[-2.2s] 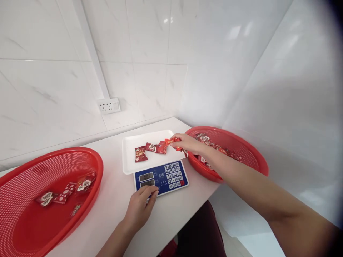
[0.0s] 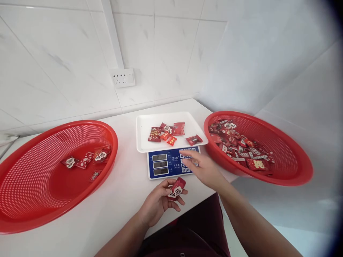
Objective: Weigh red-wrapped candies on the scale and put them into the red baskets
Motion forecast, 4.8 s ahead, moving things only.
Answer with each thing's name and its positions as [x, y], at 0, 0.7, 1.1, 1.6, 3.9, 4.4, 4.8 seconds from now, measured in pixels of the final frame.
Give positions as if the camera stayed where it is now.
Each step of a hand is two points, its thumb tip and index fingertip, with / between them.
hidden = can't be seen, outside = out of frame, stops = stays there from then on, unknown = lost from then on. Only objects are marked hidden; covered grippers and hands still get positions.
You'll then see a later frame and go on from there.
red plastic basket: [55, 173] [55, 173] [55, 173] [55, 173] outside hidden hidden
small dark red candy packet: [194, 140] [194, 140] [181, 139] stops
red candy packet with white label: [177, 188] [182, 192] [181, 191] [182, 192] [193, 181] stops
left hand: [173, 192]/[179, 184] [175, 188]/[184, 190] [174, 188]/[183, 189] [175, 187]/[182, 189] [10, 186]/[25, 175] [10, 179]/[36, 170] unknown
right hand: [184, 158]/[178, 151] [195, 159]/[192, 147] [181, 151]/[179, 137] [189, 191]/[189, 190] [198, 179]/[193, 184] stops

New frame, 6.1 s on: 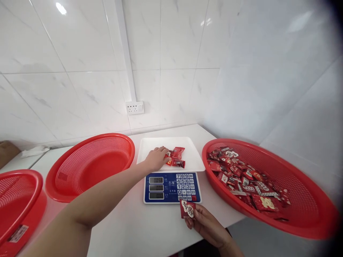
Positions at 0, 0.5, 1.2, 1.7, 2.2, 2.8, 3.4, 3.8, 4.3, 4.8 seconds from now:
red candy packet with white emblem: [166, 152] [166, 152] hidden hidden [135, 137] hidden hidden hidden hidden hidden
plain red candy packet: [178, 152] [178, 152] [178, 152] [178, 152] [178, 152] [178, 152] [164, 157] [132, 159] [93, 160] [93, 160]
small orange-red candy: [169, 161] [169, 161] [169, 161] [169, 161] [169, 161] [165, 161] [162, 161] [142, 167] [147, 165] hidden
small dark red candy packet: [179, 163] [179, 163] [179, 163] [179, 151] [154, 155] [119, 160] stops
left hand: [171, 158]/[169, 152] [160, 153]/[161, 153] [182, 167]/[180, 149] [182, 155]/[179, 151] [141, 138]/[139, 138] [165, 160]/[174, 156] [159, 157]/[164, 155] [119, 146]/[124, 148] [146, 167]/[148, 165] [125, 159]/[128, 157]

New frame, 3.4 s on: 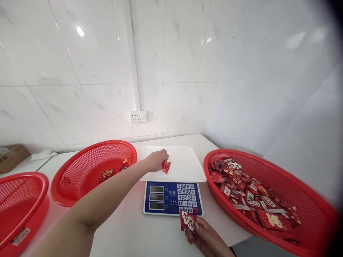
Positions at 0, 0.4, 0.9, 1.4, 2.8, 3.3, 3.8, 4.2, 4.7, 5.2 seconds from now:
plain red candy packet: [166, 166] [131, 165] [98, 164] stops
small orange-red candy: [163, 169] [143, 174] [149, 173] hidden [106, 178] stops
red candy packet with white label: [188, 221] [189, 222] [190, 220] [190, 220] [162, 160] stops
red and gray candy packet: hidden hidden hidden hidden hidden [247, 176] [256, 157] [179, 161] [171, 155] [169, 156]
large red and cream snack packet: hidden hidden hidden hidden hidden hidden hidden [170, 177] [151, 187] [154, 211]
red candy packet with white stripe: hidden hidden hidden hidden hidden hidden hidden hidden [160, 178] [160, 209]
bright red patterned candy packet: hidden hidden hidden hidden hidden hidden [247, 175] [184, 184] [152, 181] [156, 212]
left hand: [160, 165]/[166, 164] [123, 153]/[128, 154] [148, 174]/[149, 173] [127, 165]/[131, 164] [132, 191]/[130, 184] unknown
right hand: [195, 221]/[188, 225] [194, 223]/[186, 225] [194, 222]/[188, 227] [193, 222]/[188, 229] [229, 201]/[226, 174] [251, 184]/[243, 171] [249, 164]/[248, 153] [180, 170]/[176, 157] [170, 162]/[171, 153] [159, 212]/[157, 197]

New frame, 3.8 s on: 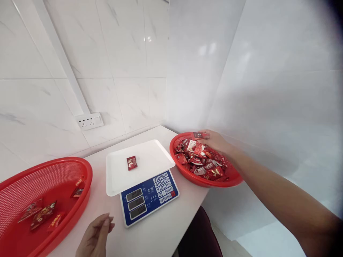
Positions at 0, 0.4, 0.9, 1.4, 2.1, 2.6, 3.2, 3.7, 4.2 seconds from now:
red and gray candy packet: [200, 135] [149, 159] [141, 155] stops
large red and cream snack packet: hidden [146, 177] [129, 197] [139, 221] [145, 233] [145, 228] [143, 218] [147, 193] [147, 167]
red candy packet with white stripe: hidden hidden [136, 182] [144, 215] [157, 222] [158, 219] [153, 211] [154, 194] [144, 217]
bright red patterned candy packet: [199, 149] [160, 178] [128, 191] [141, 221] [154, 236] [153, 235] [157, 222] [161, 203] [152, 226]
left hand: [107, 220]/[106, 217] [143, 187]/[139, 170] [135, 196]/[135, 190] [149, 227]/[148, 214] [143, 219]/[151, 218] [147, 227]/[149, 213] [134, 214]/[141, 205] [131, 218]/[139, 204] [142, 222]/[150, 214]
right hand: [198, 141]/[196, 133] [151, 167]/[145, 156] [141, 163]/[139, 154] [141, 221]/[136, 206] [148, 227]/[145, 220] [148, 227]/[147, 204] [154, 205]/[153, 196] [152, 189]/[148, 186] [147, 217]/[145, 211]

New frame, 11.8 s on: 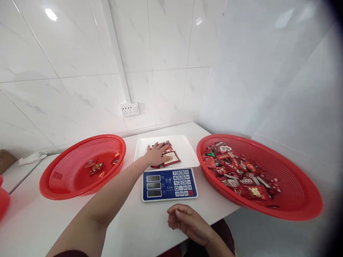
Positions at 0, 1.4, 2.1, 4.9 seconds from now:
red plastic basket: [84, 166] [82, 166] [71, 222] [48, 165]
left hand: [173, 156]/[169, 145] [124, 173]/[121, 158] [64, 189]/[58, 178] unknown
right hand: [175, 211]/[169, 213] [176, 209]/[170, 213] [176, 210]/[168, 208] [177, 208]/[169, 204]

